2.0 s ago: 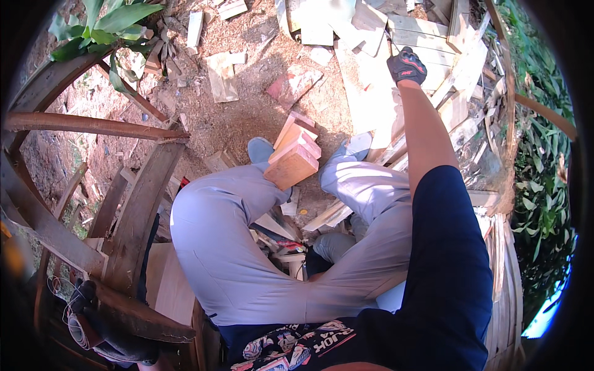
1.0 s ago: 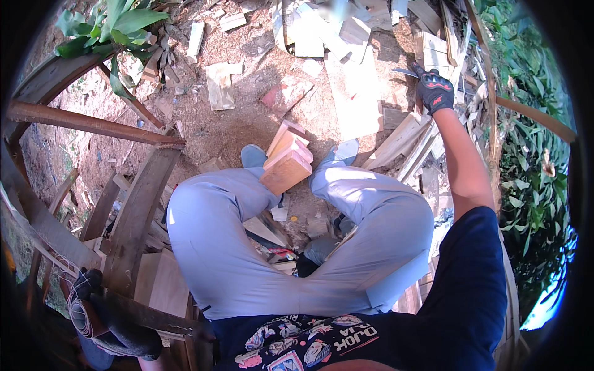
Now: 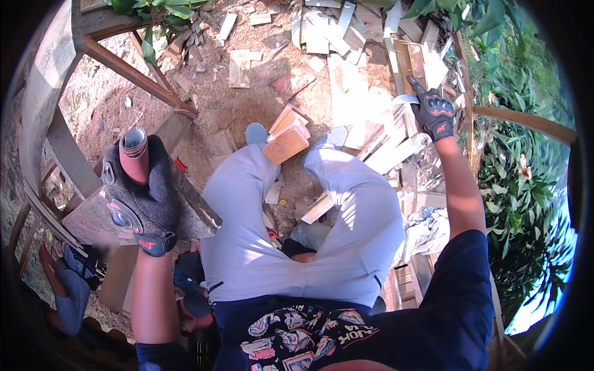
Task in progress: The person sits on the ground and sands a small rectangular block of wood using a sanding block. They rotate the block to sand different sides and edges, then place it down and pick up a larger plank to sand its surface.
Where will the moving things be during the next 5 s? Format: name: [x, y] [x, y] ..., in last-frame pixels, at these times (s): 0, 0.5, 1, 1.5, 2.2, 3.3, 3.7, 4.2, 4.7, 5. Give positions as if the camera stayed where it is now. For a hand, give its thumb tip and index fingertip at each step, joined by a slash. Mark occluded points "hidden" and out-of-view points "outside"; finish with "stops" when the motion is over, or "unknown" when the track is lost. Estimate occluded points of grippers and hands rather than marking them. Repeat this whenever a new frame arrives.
rolled red sandpaper: [135, 156] [180, 115] [215, 310] [196, 263] [198, 230] [249, 213] [164, 278] [107, 172] stops
knife with wooden handle: [407, 99] [358, 225] [317, 275] [236, 270] [232, 243] [311, 219] [358, 202] [368, 255] [375, 227] [370, 228]
pale slatted wooden panel: [414, 65] [320, 136] [246, 192] [205, 225] [206, 201] [255, 163] [223, 194] stops
left hand: [149, 142]/[138, 140] [192, 129]/[171, 118] [232, 317]/[197, 299] [192, 261]/[203, 259] [200, 225]/[209, 229] [249, 205]/[255, 204] [160, 265]/[151, 262] [110, 165]/[113, 171] stops
right hand: [415, 103]/[411, 78] [371, 210]/[342, 187] [319, 272]/[311, 255] [228, 255]/[215, 254] [232, 237]/[233, 234] [375, 185]/[385, 158] [365, 212]/[380, 193] [375, 260]/[386, 250] [386, 224]/[395, 216] [377, 228]/[386, 217]

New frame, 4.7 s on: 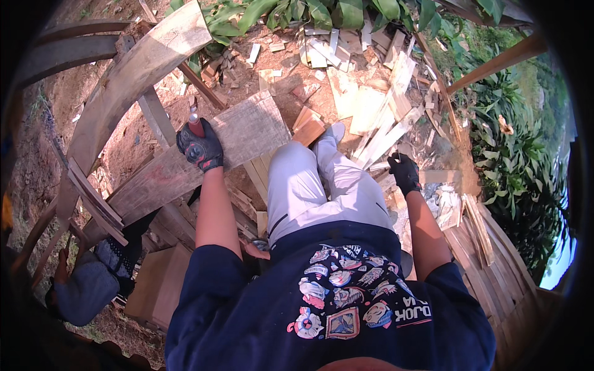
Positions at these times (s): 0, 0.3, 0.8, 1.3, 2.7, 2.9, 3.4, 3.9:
rolled red sandpaper: [195, 125] [194, 125] [191, 123] [172, 130] [233, 39] [233, 28] [225, 13] [237, 9]
knife with wooden handle: [381, 165] [378, 165] [405, 143] [385, 91] hidden hidden hidden hidden
left hand: [203, 119]/[199, 126] [201, 118]/[197, 126] [199, 118]/[193, 124] [186, 121]/[176, 127] [238, 49]/[233, 39] [236, 39]/[229, 33] [231, 24]/[219, 18] [242, 21]/[235, 9]
right hand: [388, 159]/[393, 156] [382, 161]/[387, 157] [396, 144]/[396, 144] [373, 93]/[372, 93] [369, 76]/[371, 76] [372, 78]/[374, 77] [379, 82]/[382, 81] [385, 88]/[388, 87]

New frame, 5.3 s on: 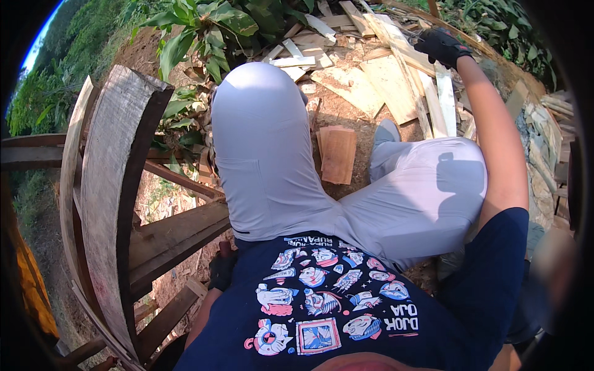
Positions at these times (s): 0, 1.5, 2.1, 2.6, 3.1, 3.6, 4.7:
rolled red sandpaper: [225, 249] hidden hidden hidden [229, 241] [223, 243] [365, 63]
knife with wooden handle: [410, 33] [409, 45] [411, 50] [430, 50] [418, 48] hidden [387, 94]
left hand: [236, 252]/[229, 257] [234, 263]/[236, 264] [231, 257]/[233, 260] [233, 241]/[234, 245] [236, 240]/[238, 246] [228, 253]/[223, 250] [355, 85]/[335, 66]
right hand: [414, 43]/[424, 48] [417, 52]/[423, 53] [421, 61]/[429, 65] [440, 60]/[445, 64] [434, 59]/[441, 56] [386, 75]/[387, 71] [382, 102]/[384, 105]

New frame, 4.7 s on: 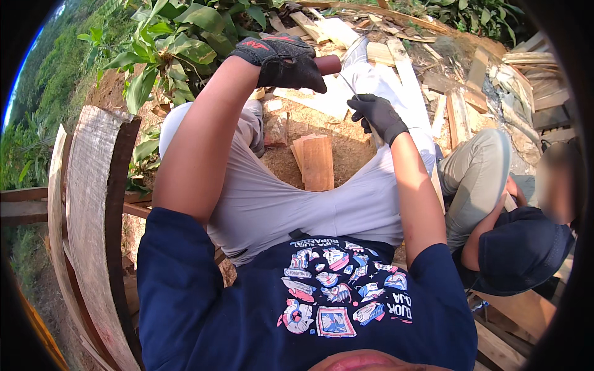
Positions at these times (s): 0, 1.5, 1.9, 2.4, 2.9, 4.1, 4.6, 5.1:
rolled red sandpaper: [326, 65] [354, 38] [407, 43] [440, 90] [444, 94] [448, 190] hidden hidden
knife with wooden handle: [353, 92] hidden hidden [343, 139] stops
left hand: [320, 88]/[298, 74] [206, 296]/[219, 294] [195, 258]/[189, 259] [201, 198]/[194, 196] [209, 187]/[202, 184] [211, 212]/[204, 202] [205, 247]/[194, 236] [215, 318]/[199, 303]
right hand: [350, 102]/[353, 105] [368, 35]/[354, 28] [426, 50]/[423, 39] [458, 88]/[456, 95] [459, 93]/[458, 101] [454, 180]/[460, 171] [420, 181]/[429, 171] [391, 118]/[397, 89]

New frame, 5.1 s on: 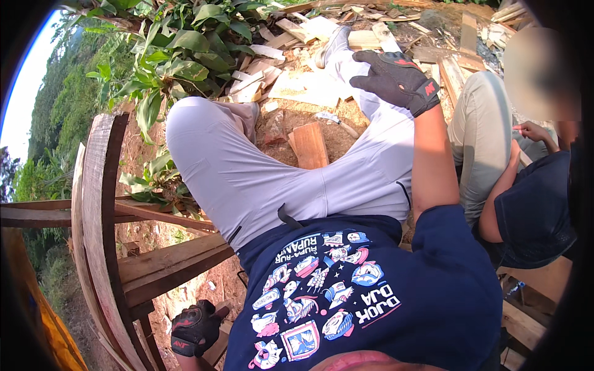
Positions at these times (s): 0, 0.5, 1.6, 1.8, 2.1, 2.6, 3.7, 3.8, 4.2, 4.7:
reddish rectangular wood block: [311, 146] [311, 146] [311, 146] [311, 146] [311, 146] [311, 146] [270, 81] [268, 72] [256, 80] [246, 81]
stack of reddish wood blocks: [292, 142] [292, 142] [292, 142] [292, 142] [292, 142] [292, 142] [311, 147] [312, 148] [308, 150] [301, 152]
sandpaper-wrapped sanding block: [219, 312] [293, 106] [262, 42] [292, 60] [324, 96] [322, 101] stops
left hand: [209, 298]/[197, 285] [260, 134]/[267, 122] [287, 51]/[290, 56] [263, 42]/[261, 44] [250, 53]/[246, 55] [259, 56]/[250, 61] [275, 88]/[277, 75] [275, 81]/[273, 70] [262, 87]/[259, 75] [256, 86]/[249, 76]
right hand: [358, 82]/[361, 56] [312, 89]/[323, 54] [276, 68]/[292, 32] [298, 82]/[314, 59] [329, 115]/[342, 98] [312, 147]/[329, 128] [307, 142]/[330, 143] [299, 139]/[319, 139] [297, 151]/[317, 151] [292, 156]/[317, 143]

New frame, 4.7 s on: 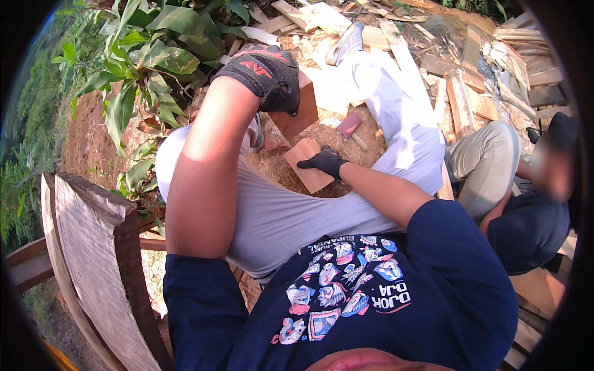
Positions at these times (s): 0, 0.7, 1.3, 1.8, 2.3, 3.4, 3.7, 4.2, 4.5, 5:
knife with wooden handle: [357, 140] [357, 140] [357, 140] [357, 140] hidden [375, 132] [371, 131] [376, 130] [391, 137] [385, 129]
reddish rectangular wood block: [296, 109] [281, 81] [284, 116] [310, 104] [308, 109] [307, 110] [310, 108] [310, 109] [309, 112] [319, 110]
stack of reddish wood blocks: [309, 165] [308, 155] [312, 120] [317, 125] stops
left hand: [289, 105]/[274, 86] [273, 84]/[251, 64] [277, 116]/[258, 96] [301, 103]/[281, 86] [297, 106]/[282, 97] [298, 109]/[277, 96] [303, 109]/[281, 95] [304, 109]/[275, 90] [300, 107]/[273, 89] [309, 99]/[294, 85]
right hand: [297, 168]/[319, 150] [302, 157]/[322, 131] [321, 115]/[333, 112] [355, 148]/[355, 139] [351, 147]/[355, 141] [359, 127]/[356, 131] [359, 131]/[358, 135] [355, 120]/[355, 133] [357, 122]/[353, 131] [354, 124]/[349, 130]

